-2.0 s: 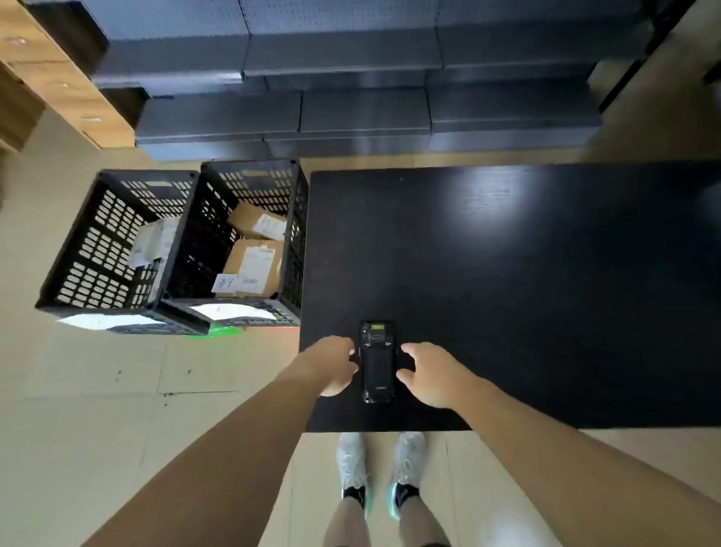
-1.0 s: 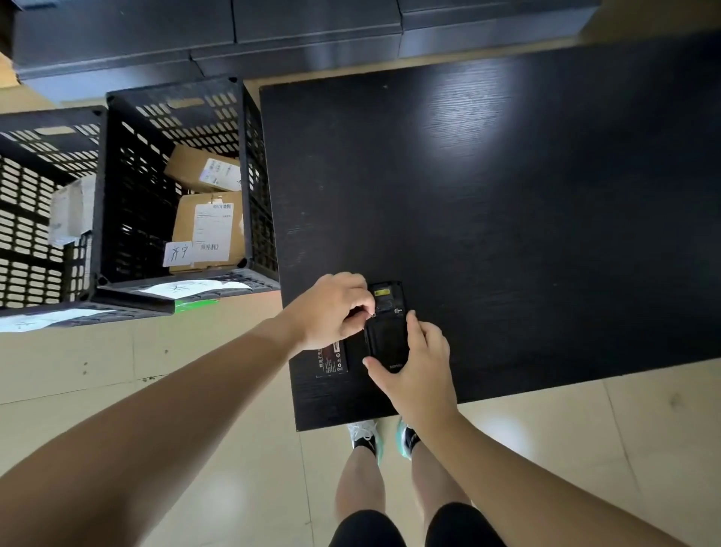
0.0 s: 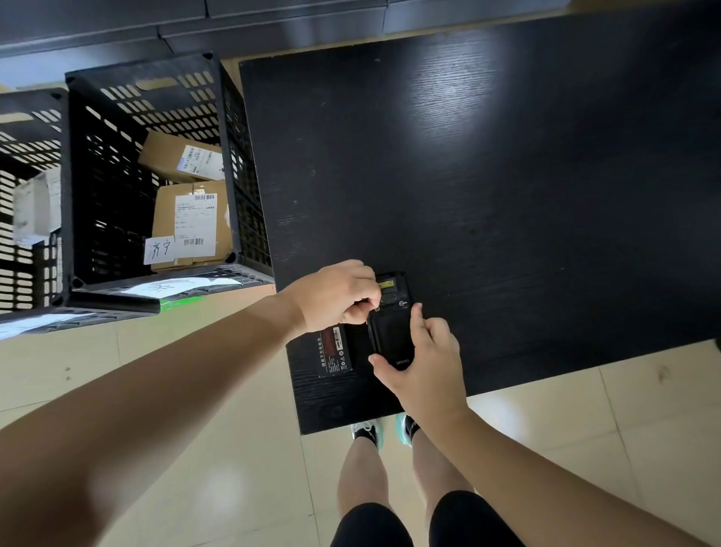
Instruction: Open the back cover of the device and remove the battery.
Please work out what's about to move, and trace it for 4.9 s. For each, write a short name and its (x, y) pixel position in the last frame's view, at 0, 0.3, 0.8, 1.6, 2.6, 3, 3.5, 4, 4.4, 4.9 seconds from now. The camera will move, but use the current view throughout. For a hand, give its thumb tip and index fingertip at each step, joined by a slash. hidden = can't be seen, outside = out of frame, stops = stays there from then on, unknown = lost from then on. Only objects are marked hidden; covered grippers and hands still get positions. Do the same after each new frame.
left hand: (348, 301)/(365, 308) (356, 299)/(364, 307) (348, 300)/(363, 307) (384, 325)/(368, 286) (407, 341)/(372, 270) (407, 342)/(370, 268) (406, 343)/(371, 269) (405, 342)/(363, 276) (395, 359)/(374, 320) (388, 359)/(372, 320)
right hand: (373, 356)/(418, 304) (373, 355)/(420, 304) (373, 357)/(420, 306) (411, 334)/(420, 304) (414, 301)/(418, 301) (411, 292)/(404, 290) (403, 288)/(398, 294) (427, 309)/(407, 296) (411, 348)/(394, 308) (405, 338)/(391, 308)

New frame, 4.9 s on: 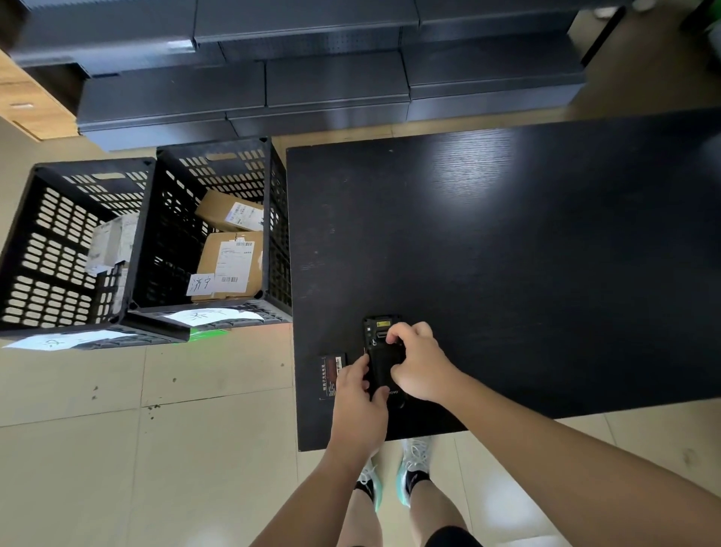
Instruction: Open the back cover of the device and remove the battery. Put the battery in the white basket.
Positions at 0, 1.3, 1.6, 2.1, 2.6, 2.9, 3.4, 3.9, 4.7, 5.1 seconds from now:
black back cover: (385, 368) (406, 351) (462, 360) stops
left hand: (380, 388)/(370, 353) (398, 367)/(389, 336) (461, 375)/(441, 346) (468, 360)/(437, 345) (371, 389)/(366, 365) (379, 387)/(373, 364) (377, 411)/(367, 382) (377, 404)/(367, 379) (376, 382)/(381, 363) (380, 379)/(374, 368)
right hand: (396, 371)/(385, 343) (418, 368)/(424, 328) (474, 376)/(477, 341) (461, 366)/(464, 366) (405, 388)/(409, 351) (401, 387)/(404, 351) (404, 401)/(409, 366) (403, 395)/(407, 364) (404, 386)/(403, 358) (401, 381)/(402, 362)

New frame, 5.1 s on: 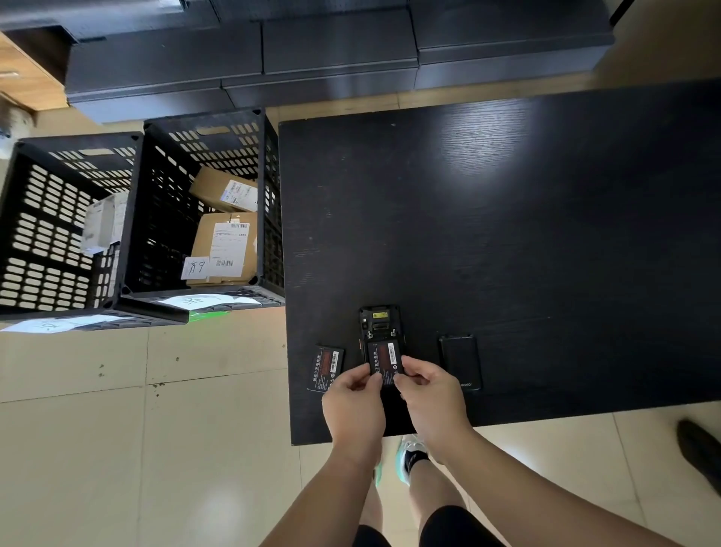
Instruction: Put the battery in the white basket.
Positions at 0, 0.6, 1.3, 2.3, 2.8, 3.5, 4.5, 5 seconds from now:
black battery with red and white label: (384, 361) (385, 363) (437, 329) outside outside outside outside outside
left hand: (376, 375)/(370, 363) (378, 379)/(371, 369) (419, 347)/(414, 335) outside outside outside outside outside
right hand: (398, 377)/(399, 356) (399, 378)/(398, 360) (453, 355)/(459, 330) outside outside outside outside outside

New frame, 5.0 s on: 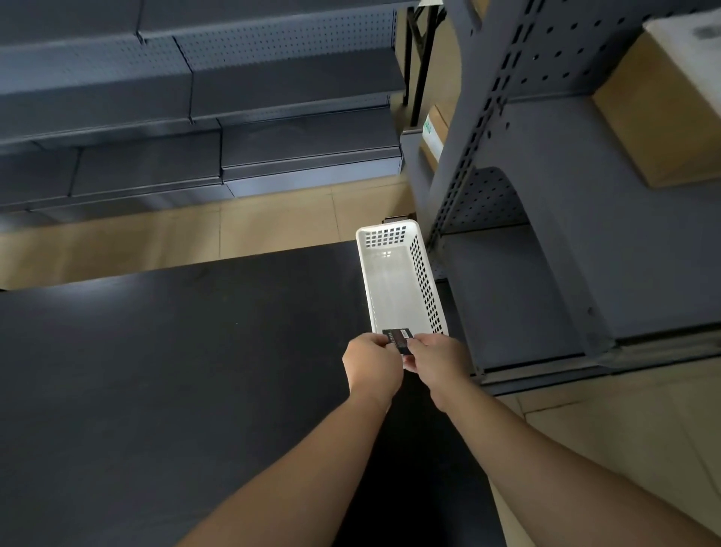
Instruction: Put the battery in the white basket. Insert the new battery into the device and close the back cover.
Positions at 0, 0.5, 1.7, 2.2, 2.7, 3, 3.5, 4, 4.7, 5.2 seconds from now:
left hand: (384, 350)/(395, 341) (349, 367)/(351, 334) outside outside outside outside outside outside outside outside
right hand: (412, 344)/(404, 342) (392, 353)/(391, 347) outside outside outside outside outside outside outside outside

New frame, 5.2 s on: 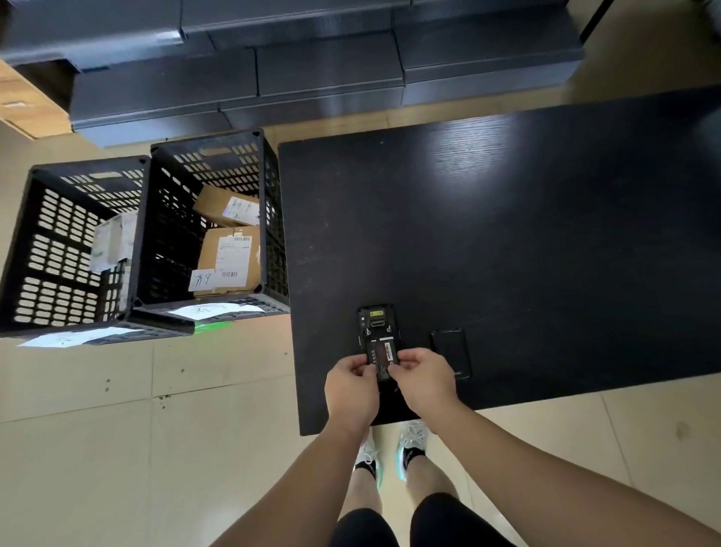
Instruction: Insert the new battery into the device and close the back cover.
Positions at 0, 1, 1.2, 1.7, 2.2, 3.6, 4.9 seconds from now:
black back cover: (452, 353) (452, 353) (452, 353) (452, 353) (452, 353) (449, 353) (381, 360)
left hand: (369, 368)/(373, 359) (365, 365)/(367, 359) (367, 364)/(369, 360) (371, 365)/(358, 360) (373, 361)/(374, 352) (442, 356)/(428, 354) (374, 365)/(362, 357)
right hand: (391, 366)/(397, 354) (391, 363)/(395, 353) (392, 363)/(396, 353) (393, 366)/(405, 352) (413, 356)/(418, 345) (463, 357)/(467, 348) (393, 361)/(399, 353)

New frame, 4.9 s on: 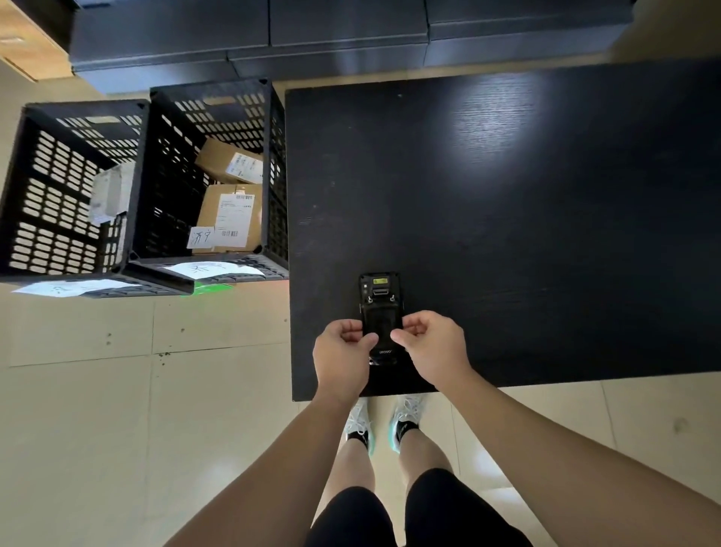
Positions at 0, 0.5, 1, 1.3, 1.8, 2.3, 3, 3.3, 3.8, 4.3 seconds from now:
left hand: (374, 334)/(362, 325) (371, 336)/(362, 324) (369, 336)/(360, 323) (370, 335)/(360, 322) (370, 335)/(359, 323) (372, 335)/(361, 324) (376, 335)/(359, 320) (369, 311)/(350, 301) (373, 313)/(357, 291) (363, 300)/(368, 300)
right hand: (395, 331)/(401, 324) (395, 333)/(400, 325) (394, 329)/(399, 322) (394, 329)/(399, 323) (393, 330)/(399, 324) (394, 330)/(401, 324) (395, 332)/(402, 332) (394, 315)/(402, 305) (390, 314)/(398, 296) (378, 320)/(402, 298)

